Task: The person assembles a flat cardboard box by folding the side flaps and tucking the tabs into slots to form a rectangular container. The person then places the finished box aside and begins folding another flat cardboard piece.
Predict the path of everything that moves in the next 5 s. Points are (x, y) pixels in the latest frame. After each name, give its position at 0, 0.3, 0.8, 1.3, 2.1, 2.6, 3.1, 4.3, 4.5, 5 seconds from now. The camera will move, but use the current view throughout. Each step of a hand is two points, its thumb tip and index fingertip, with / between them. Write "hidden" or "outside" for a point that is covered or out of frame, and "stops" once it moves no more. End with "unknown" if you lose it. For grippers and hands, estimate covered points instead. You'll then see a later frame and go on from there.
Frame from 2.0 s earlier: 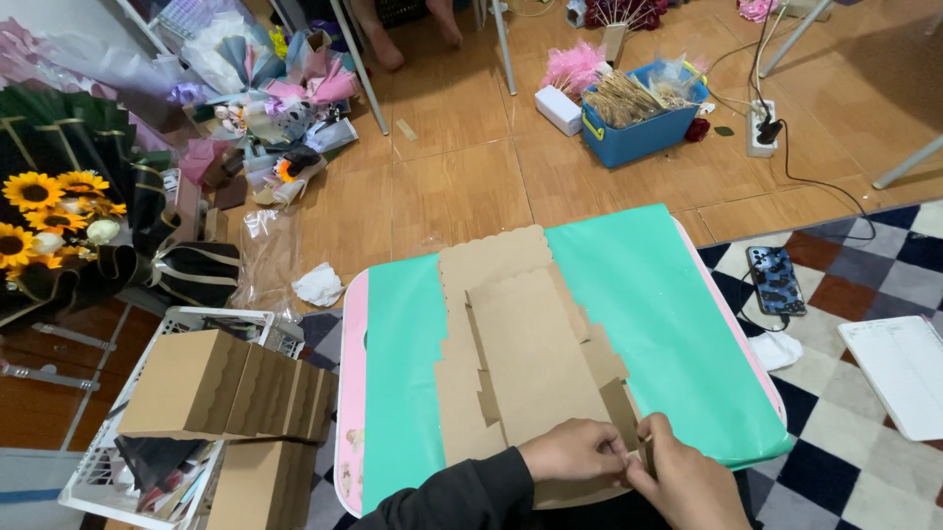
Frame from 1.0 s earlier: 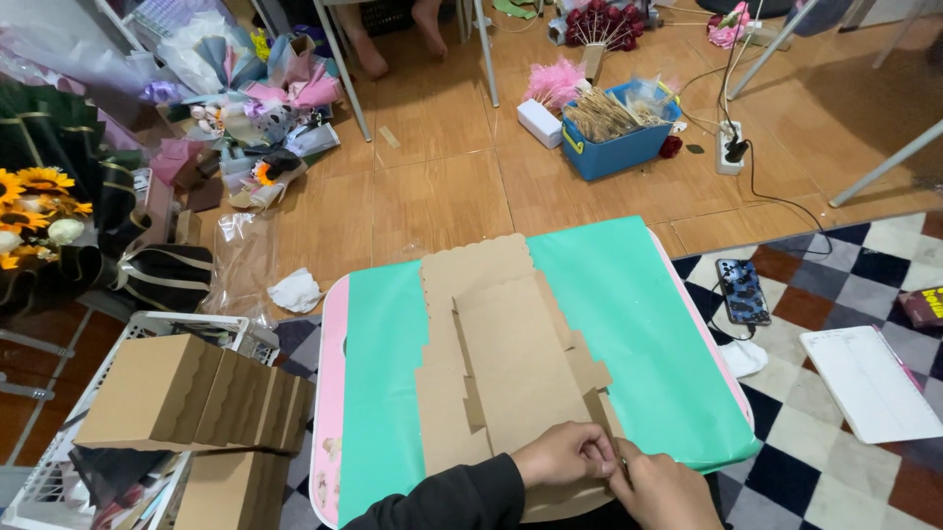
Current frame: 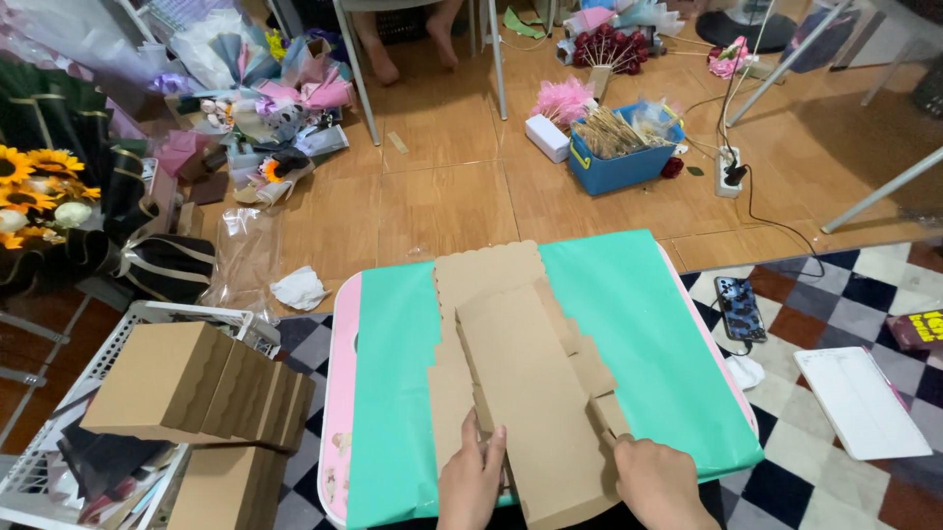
brown cardboard box with scalloped lid: (533, 397) (529, 389) (521, 379) (507, 379) (555, 409) (589, 417) (592, 420) (610, 440) (604, 442) (586, 432)
left hand: (500, 431)/(479, 409) (493, 425)/(474, 400) (481, 423)/(467, 410) (491, 444)/(463, 420) (480, 441)/(482, 444) (516, 442)/(509, 456) (517, 446)/(509, 461) (514, 442)/(506, 474) (512, 445)/(504, 472) (517, 461)/(518, 416)
right hand: (642, 476)/(633, 463) (624, 436)/(630, 433) (576, 392)/(605, 381) (487, 387)/(487, 397) (505, 424)/(518, 416) (606, 382)/(581, 374) (591, 377)/(567, 375) (596, 454)/(584, 457) (572, 448)/(563, 452) (512, 413)/(511, 418)

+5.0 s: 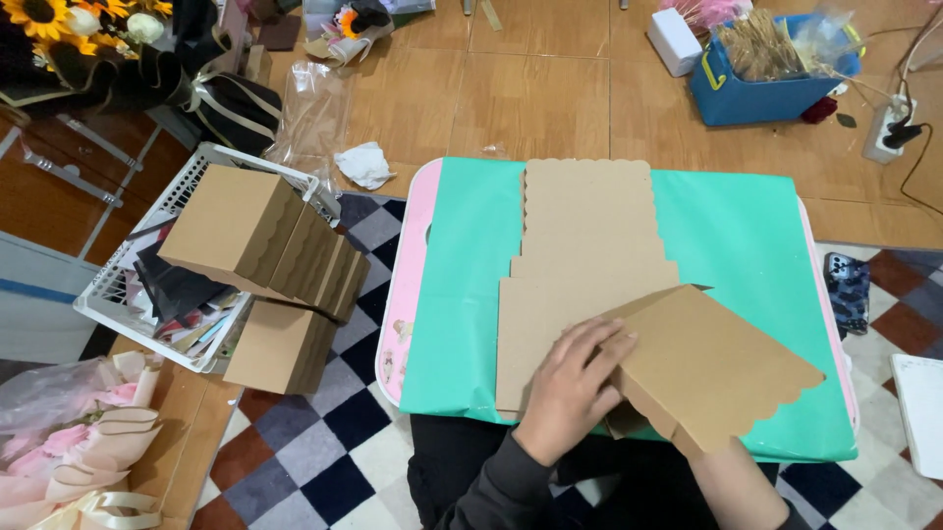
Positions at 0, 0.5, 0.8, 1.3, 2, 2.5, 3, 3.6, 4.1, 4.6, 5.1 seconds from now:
brown cardboard box with scalloped lid: (695, 368) (629, 309) (622, 299) (624, 305) (620, 311) (620, 313) (614, 306) (584, 310) (577, 320) (585, 291) (584, 309)
left hand: (611, 378)/(630, 333) (567, 312)/(558, 324) (566, 296)/(554, 301) (560, 314)/(541, 313) (557, 312)/(550, 312) (557, 306)/(541, 291) (543, 304)/(479, 266) (626, 274)/(642, 282) (606, 280)/(601, 279) (632, 282)/(616, 292) (629, 332)/(619, 337)
right hand: (601, 328)/(595, 333) (589, 343)/(585, 352) (586, 342)/(595, 346) (571, 356)/(588, 377) (577, 377)/(582, 384) (565, 363)/(586, 384) (735, 333)/(736, 322) (666, 342)/(668, 340) (673, 336)/(663, 323) (663, 340)/(664, 350) (660, 345)/(664, 363)

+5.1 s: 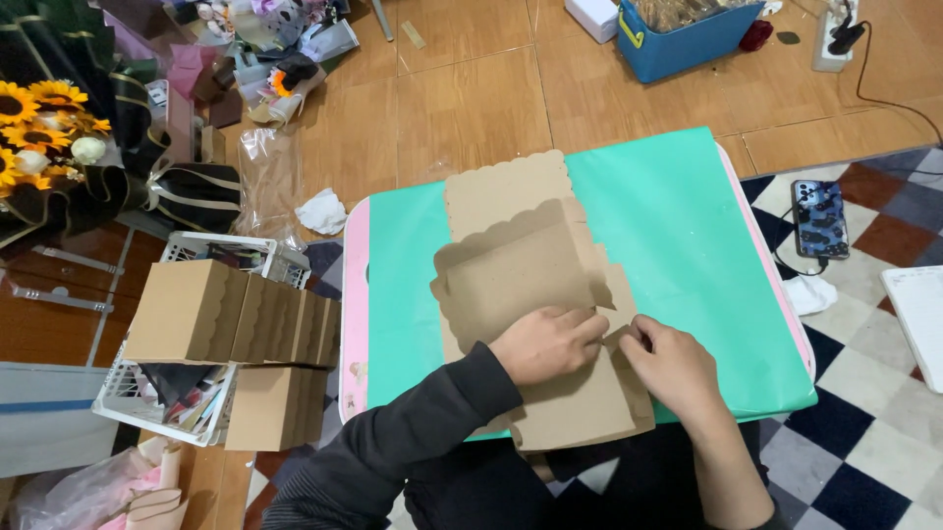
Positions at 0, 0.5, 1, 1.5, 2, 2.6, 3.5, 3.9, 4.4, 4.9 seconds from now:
brown cardboard box with scalloped lid: (545, 321) (539, 323) (543, 315) (543, 314) (545, 345) (542, 343) (548, 338) (551, 342) (551, 341) (561, 344)
left hand: (594, 335)/(585, 342) (571, 308)/(565, 315) (587, 339)/(575, 330) (580, 316)/(578, 302) (590, 360)/(593, 352) (598, 362)/(594, 349) (601, 350)/(602, 358) (602, 345)/(604, 351) (602, 343)/(606, 350) (603, 352)/(607, 360)
right hand: (628, 341)/(638, 358) (615, 348)/(619, 327) (607, 336)/(621, 351) (610, 328)/(618, 347) (633, 368)/(627, 363) (612, 357)/(609, 361) (617, 367)/(627, 371) (612, 354)/(619, 356) (609, 351)/(632, 348) (606, 356)/(637, 344)

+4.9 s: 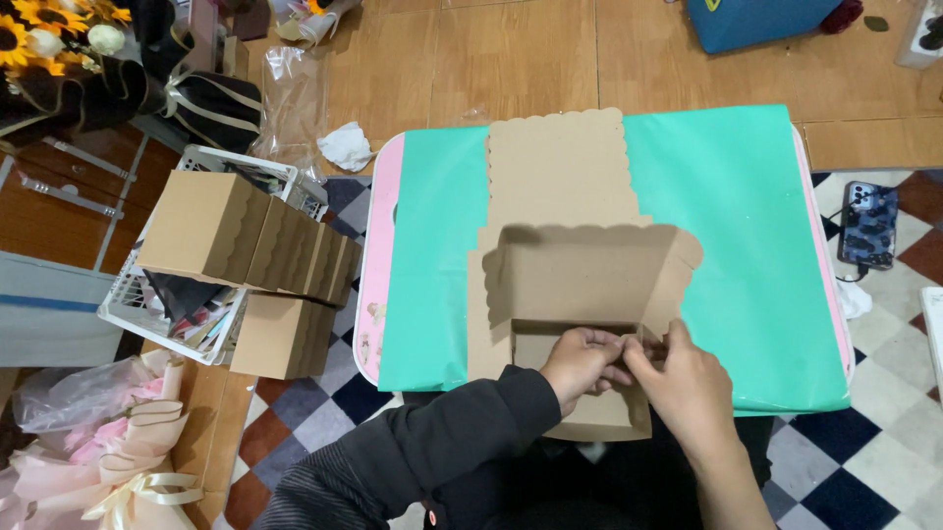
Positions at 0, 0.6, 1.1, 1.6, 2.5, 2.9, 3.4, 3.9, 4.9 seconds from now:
brown cardboard box with scalloped lid: (582, 324) (589, 331) (572, 313) (572, 354) (553, 373) (563, 369) (582, 364) (616, 372) (643, 401)
left hand: (626, 339)/(628, 348) (516, 389)/(531, 379) (503, 353)/(477, 310) (497, 381)/(468, 325) (533, 385)/(516, 370) (529, 384)/(535, 373) (546, 390)/(544, 387) (553, 396)/(545, 397) (559, 380)/(556, 384)
right hand: (631, 344)/(664, 336) (635, 339)/(658, 366) (669, 333)/(648, 297) (616, 376)/(637, 311) (570, 355)/(575, 353) (573, 365)/(583, 372) (596, 383)/(596, 374) (598, 391)/(611, 361) (589, 370)/(604, 358)

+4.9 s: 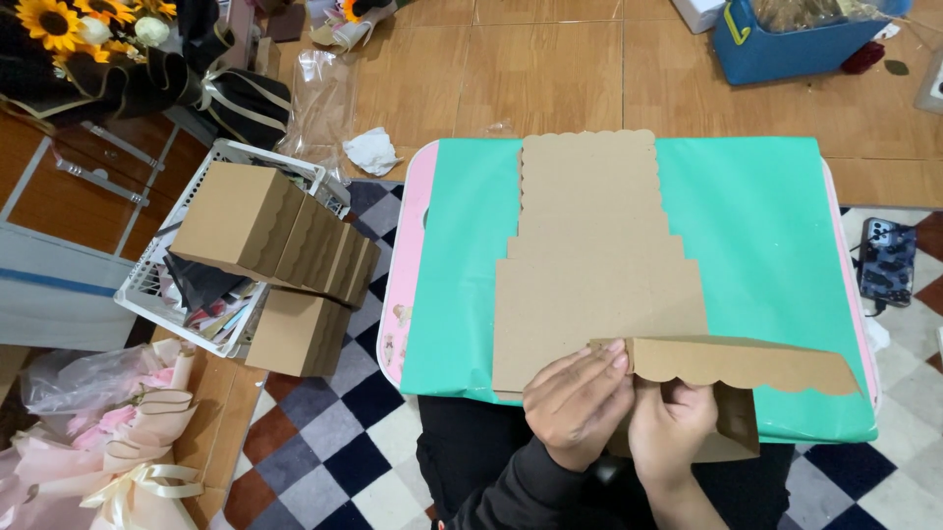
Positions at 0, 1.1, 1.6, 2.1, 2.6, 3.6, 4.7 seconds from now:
brown cardboard box with scalloped lid: (704, 386) (639, 366) (639, 358) (633, 360) (637, 374) (625, 370) (610, 371)
left hand: (624, 359)/(625, 360) (552, 313)/(554, 310) (559, 303)/(579, 283) (561, 305)/(572, 291) (576, 306)/(579, 332) (715, 405)/(665, 386) (643, 379)/(617, 391)
right hand: (641, 359)/(655, 348) (732, 426)/(742, 406) (716, 351)/(733, 299) (720, 347)/(742, 309) (715, 340)/(723, 319) (704, 392)/(706, 344) (679, 397)/(675, 381)

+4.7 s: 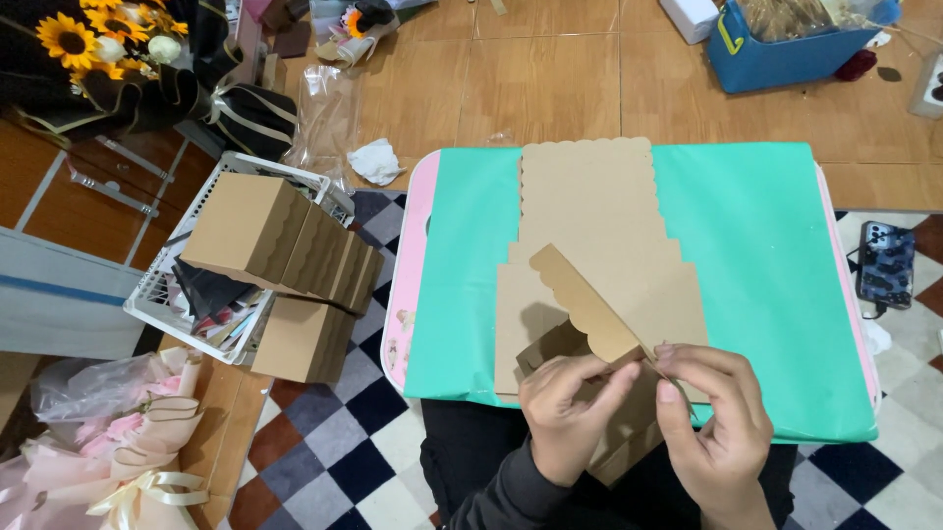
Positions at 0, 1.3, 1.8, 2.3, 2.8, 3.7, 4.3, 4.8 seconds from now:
brown cardboard box with scalloped lid: (604, 356) (614, 366) (599, 371) (598, 365) (594, 362) (600, 370) (636, 358) (634, 357)
left hand: (636, 363)/(612, 375) (655, 389)/(650, 372) (669, 388)/(661, 358) (661, 374)/(660, 361) (658, 363)/(657, 354) (685, 349)/(689, 331) (589, 354)/(518, 276) (541, 336)/(549, 282)
right hand: (670, 380)/(667, 364) (676, 387)/(680, 383) (679, 391)/(694, 383) (686, 385)/(707, 376) (686, 365)/(696, 369) (712, 357)/(712, 330) (735, 330)/(761, 299) (760, 334)/(755, 288)

